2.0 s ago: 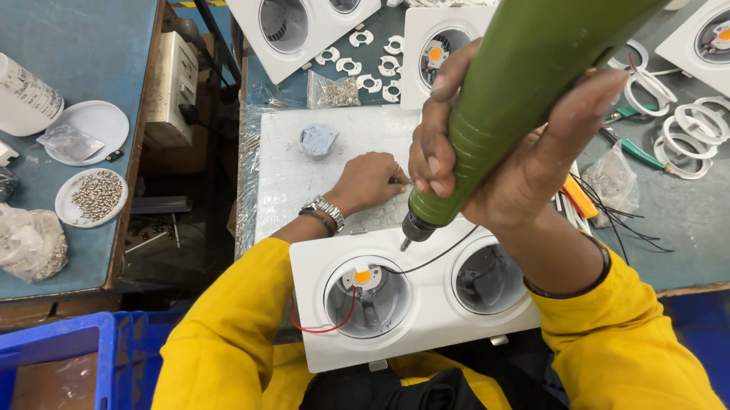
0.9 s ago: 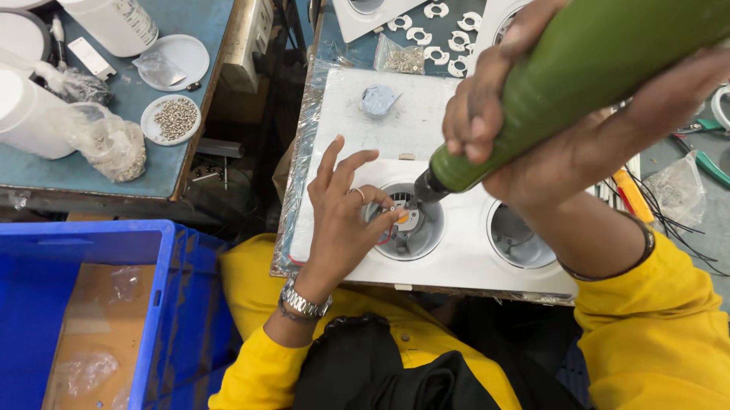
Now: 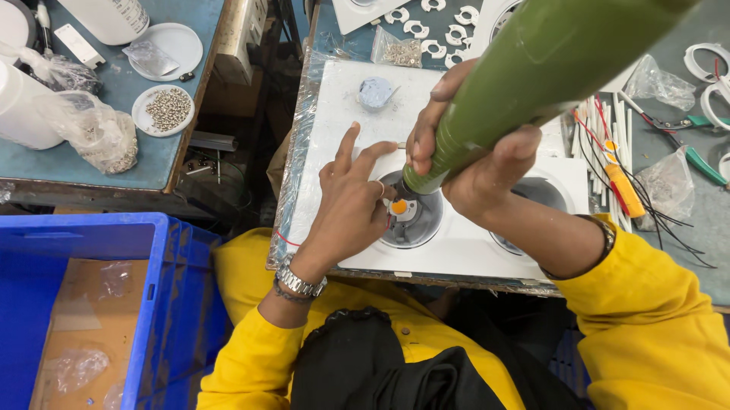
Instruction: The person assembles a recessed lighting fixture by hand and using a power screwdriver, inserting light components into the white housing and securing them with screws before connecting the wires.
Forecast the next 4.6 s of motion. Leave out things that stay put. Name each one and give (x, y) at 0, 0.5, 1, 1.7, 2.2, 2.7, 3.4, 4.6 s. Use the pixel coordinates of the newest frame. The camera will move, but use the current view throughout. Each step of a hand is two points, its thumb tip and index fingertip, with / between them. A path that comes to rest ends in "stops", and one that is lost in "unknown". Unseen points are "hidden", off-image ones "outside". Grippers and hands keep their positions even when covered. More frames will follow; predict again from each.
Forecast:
green power screwdriver: (519, 80) (478, 95) (486, 114) (485, 132) (488, 81) hidden hidden outside
white two-socket light housing: (465, 219) (465, 214) (466, 209) (468, 216) (470, 216) (467, 235) (387, 232) (375, 224)
white plastic LED holder ring: hidden hidden hidden hidden hidden (502, 117) (502, 117) (543, 140)
left hand: (376, 209)/(391, 206) (381, 203)/(388, 195) (380, 185)/(382, 157) (380, 195)/(378, 161) (377, 199)/(380, 166) (384, 226)/(369, 166) (309, 164)/(287, 90) (551, 140)/(562, 104)
right hand: (531, 138)/(446, 98) (473, 158)/(410, 113) (476, 189)/(411, 136) (474, 204)/(410, 149) (505, 133)/(432, 99) (671, 152)/(714, 105) (470, 226)/(466, 194) (584, 144)/(580, 139)

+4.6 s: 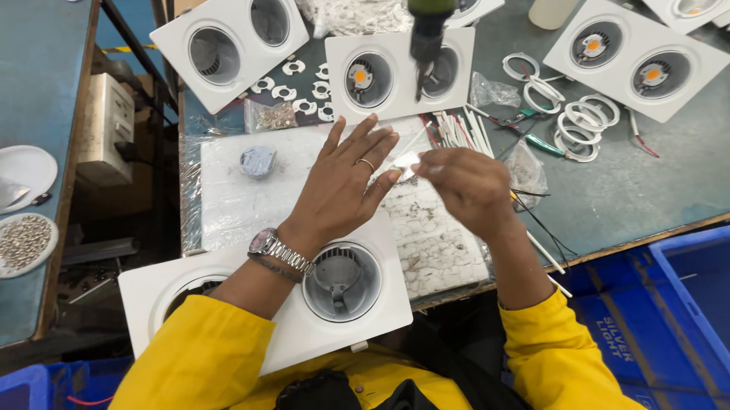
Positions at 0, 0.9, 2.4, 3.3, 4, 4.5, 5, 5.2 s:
white plastic LED holder ring: (406, 166) (369, 157) hidden hidden hidden hidden hidden hidden
small paste applicator stick: (271, 157) (271, 157) (256, 149) (264, 144) (284, 132) (394, 167) (385, 178) (385, 178)
left hand: (396, 174)/(394, 143) (365, 171)/(362, 174) (366, 201)/(362, 198) (359, 203)/(359, 199) (365, 195)/(356, 197) (362, 176)/(362, 183) stops
right hand: (426, 168)/(420, 166) (374, 134)/(375, 134) (261, 145)/(265, 141) (267, 149)/(269, 145) (304, 125)/(302, 127) (417, 173)/(416, 159) (401, 184)/(399, 173) (400, 185)/(396, 174)

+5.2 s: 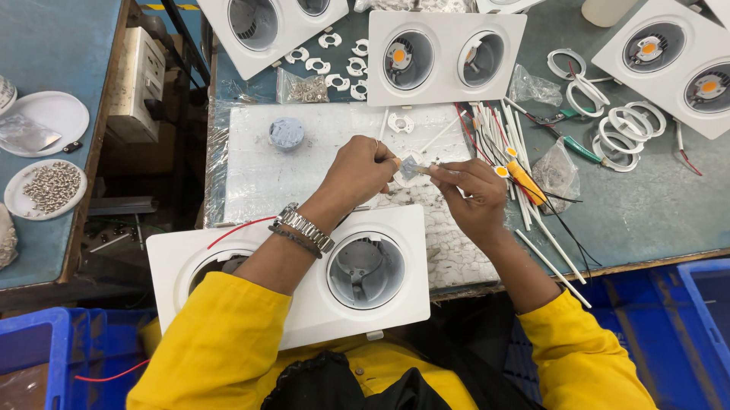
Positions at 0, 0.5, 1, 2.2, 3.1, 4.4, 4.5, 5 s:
white two-socket light housing: (292, 281) (292, 281) (292, 281) (292, 281) (303, 268) (300, 260) stops
LED chip with red and black wires: (408, 167) (409, 172) (408, 176) (408, 190) (385, 224) (372, 268) (372, 266) (366, 253)
white plastic LED holder ring: hidden hidden hidden (409, 194) (386, 222) (373, 266) (374, 263) (367, 248)
small paste applicator stick: (425, 170) (426, 176) (430, 175) (306, 128) (307, 135) stops
left hand: (397, 162)/(395, 172) (398, 164)/(393, 173) (396, 171)/(392, 174) (396, 188)/(390, 186) (368, 223)/(365, 223) (355, 265)/(355, 262) (356, 264)/(355, 260) (348, 256)/(353, 250)
right hand: (434, 178)/(433, 167) (434, 180)/(429, 172) (444, 173)/(440, 170) (315, 131)/(302, 120) (390, 260)/(399, 203) (396, 287)/(383, 265) (396, 277)/(383, 261) (389, 255)/(378, 249)

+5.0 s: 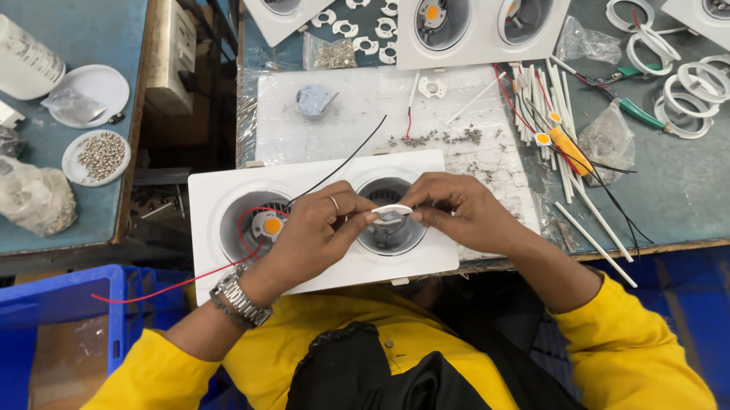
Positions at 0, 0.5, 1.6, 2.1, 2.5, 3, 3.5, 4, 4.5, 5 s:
left hand: (371, 218)/(376, 213) (391, 267)/(355, 236) (409, 286)/(387, 226) (411, 284)/(382, 241) (413, 283)/(386, 233) (412, 278)/(383, 234) (406, 282)/(382, 236) (418, 278)/(388, 222) (423, 276)/(391, 220) (425, 272)/(390, 216)
right hand: (414, 219)/(403, 213) (410, 220)/(394, 213) (413, 224)/(410, 212) (417, 226)/(418, 216) (417, 223)/(415, 215) (411, 226)/(408, 218) (472, 175)/(433, 164) (492, 191)/(469, 171) (488, 188)/(473, 168) (482, 166)/(483, 161)

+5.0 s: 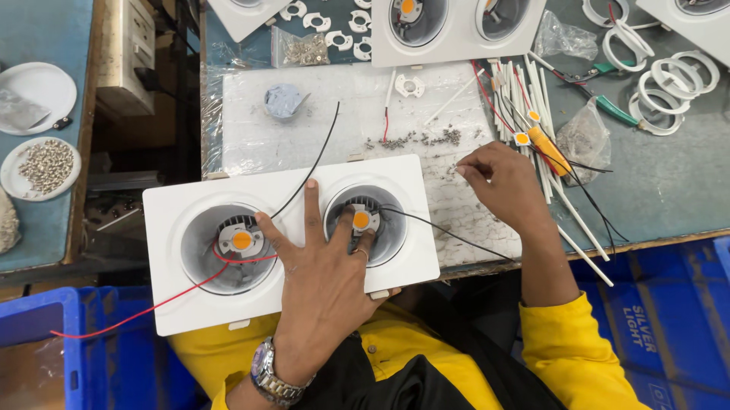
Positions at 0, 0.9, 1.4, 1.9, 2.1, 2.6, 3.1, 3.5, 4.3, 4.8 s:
left hand: (406, 285)/(368, 227) (401, 290)/(368, 235) (398, 287)/(369, 232) (399, 283)/(370, 229) (396, 284)/(372, 228) (397, 287)/(372, 229) (400, 285)/(369, 231) (397, 285)/(365, 236) (377, 293)/(351, 262) (385, 292)/(368, 247)
right hand: (461, 170)/(462, 165) (464, 126)/(463, 124) (470, 131)/(463, 128) (473, 159)/(450, 146) (473, 161)/(455, 153) (454, 139)/(462, 139) (459, 140)/(465, 144) (455, 143)/(465, 142) (338, 245)/(335, 234) (391, 226)/(391, 218)

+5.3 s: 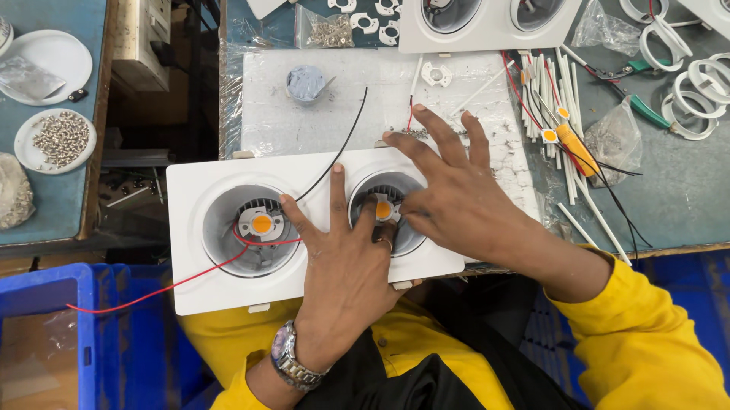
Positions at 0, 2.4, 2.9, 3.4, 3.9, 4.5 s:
green power screwdriver: hidden hidden (552, 145) (554, 147) (548, 148) (531, 153)
left hand: (418, 280)/(383, 227) (383, 258)/(380, 256) (392, 268)/(380, 241) (392, 263)/(384, 249) (402, 268)/(385, 249) (422, 275)/(383, 238)

